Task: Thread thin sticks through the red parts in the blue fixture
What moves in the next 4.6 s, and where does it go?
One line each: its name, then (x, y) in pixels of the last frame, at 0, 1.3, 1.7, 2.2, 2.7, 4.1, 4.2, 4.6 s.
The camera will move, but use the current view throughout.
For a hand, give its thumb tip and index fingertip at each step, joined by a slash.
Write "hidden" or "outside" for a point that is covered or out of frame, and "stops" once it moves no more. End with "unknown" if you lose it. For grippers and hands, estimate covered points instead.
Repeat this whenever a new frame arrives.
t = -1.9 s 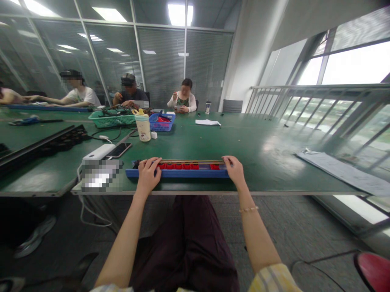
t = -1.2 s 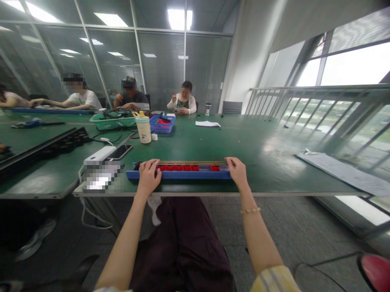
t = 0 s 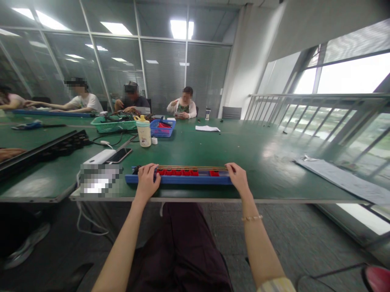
thin brass stick: (193, 166) (195, 165) (196, 165) (207, 167) (215, 168) (223, 169) stops
right hand: (228, 165)/(225, 167) (233, 164)/(230, 166) (232, 164)/(230, 166) (240, 165)/(240, 166) (247, 167)/(249, 168) (261, 166)/(261, 173) (262, 167)/(262, 173) (264, 167)/(263, 172)

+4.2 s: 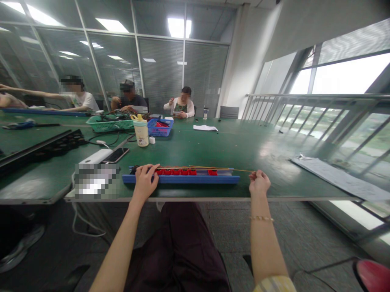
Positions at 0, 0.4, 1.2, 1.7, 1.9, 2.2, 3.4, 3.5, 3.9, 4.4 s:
thin brass stick: (221, 168) (221, 168) (224, 168) (240, 172) (250, 175) (245, 173) (222, 166) stops
right hand: (259, 166)/(259, 172) (261, 166)/(260, 171) (263, 166)/(261, 169) (281, 179)/(280, 180) (291, 188)/(292, 188) unknown

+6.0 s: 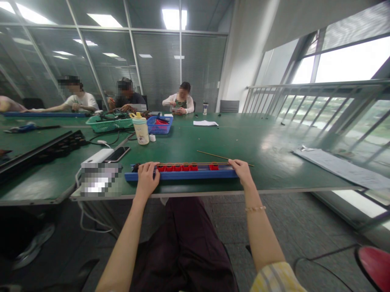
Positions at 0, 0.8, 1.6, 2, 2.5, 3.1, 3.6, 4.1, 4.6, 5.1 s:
thin brass stick: (193, 163) (200, 163) (206, 162) (206, 162) (205, 162) (209, 163) (222, 162) (233, 154) (227, 158) (225, 160)
right hand: (228, 159)/(228, 165) (235, 159)/(234, 164) (241, 158)/(240, 164) (240, 159)/(239, 163) (239, 157)/(238, 162) (247, 158)/(246, 162) (259, 161)/(257, 164) (271, 166)/(269, 168) (257, 161)/(256, 165) (252, 165)/(254, 169)

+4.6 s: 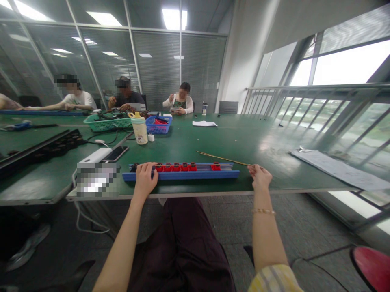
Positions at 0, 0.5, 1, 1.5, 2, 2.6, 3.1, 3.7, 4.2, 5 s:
red plastic socket part: (215, 168) (215, 168) (215, 168) (215, 168) (215, 168) (215, 168) (211, 167) (200, 167) stops
right hand: (255, 162)/(255, 166) (251, 166)/(252, 170) (252, 172)/(248, 171) (252, 170)/(246, 169) (227, 167)/(221, 169) (225, 167)/(219, 168) (220, 167)/(215, 169) (221, 162)/(215, 162) (229, 163)/(225, 163) (228, 162)/(225, 164)

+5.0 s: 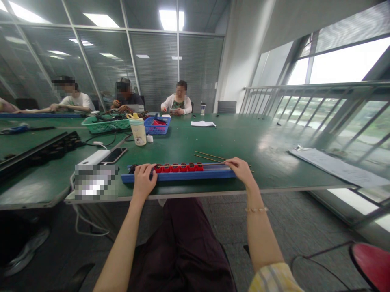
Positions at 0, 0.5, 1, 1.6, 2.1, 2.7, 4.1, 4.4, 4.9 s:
thin metal stick: (191, 164) (198, 163) (210, 159) (217, 160) (216, 162) (213, 161) (215, 161) stops
right hand: (227, 162)/(224, 164) (234, 161)/(231, 163) (243, 160)/(240, 161) (245, 166)/(242, 167) (244, 169)/(242, 162) (241, 167)/(240, 163) (240, 168)/(239, 169) stops

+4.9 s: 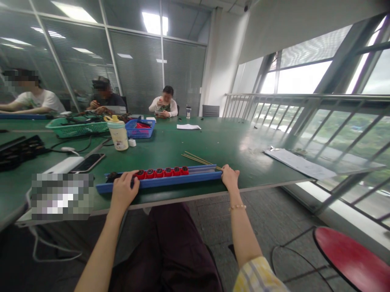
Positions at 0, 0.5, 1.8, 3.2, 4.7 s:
thin brass stick: (204, 161) (204, 163) (212, 164) (176, 160) (175, 159)
thin brass stick: (202, 162) (204, 164) (211, 165) (172, 169) (171, 170)
thin metal stick: (202, 163) (204, 165) (210, 165) (172, 170) (172, 170)
right hand: (224, 170)/(223, 170) (224, 174)/(223, 173) (230, 176)/(229, 178) (204, 167)/(202, 170) (204, 166)/(201, 168)

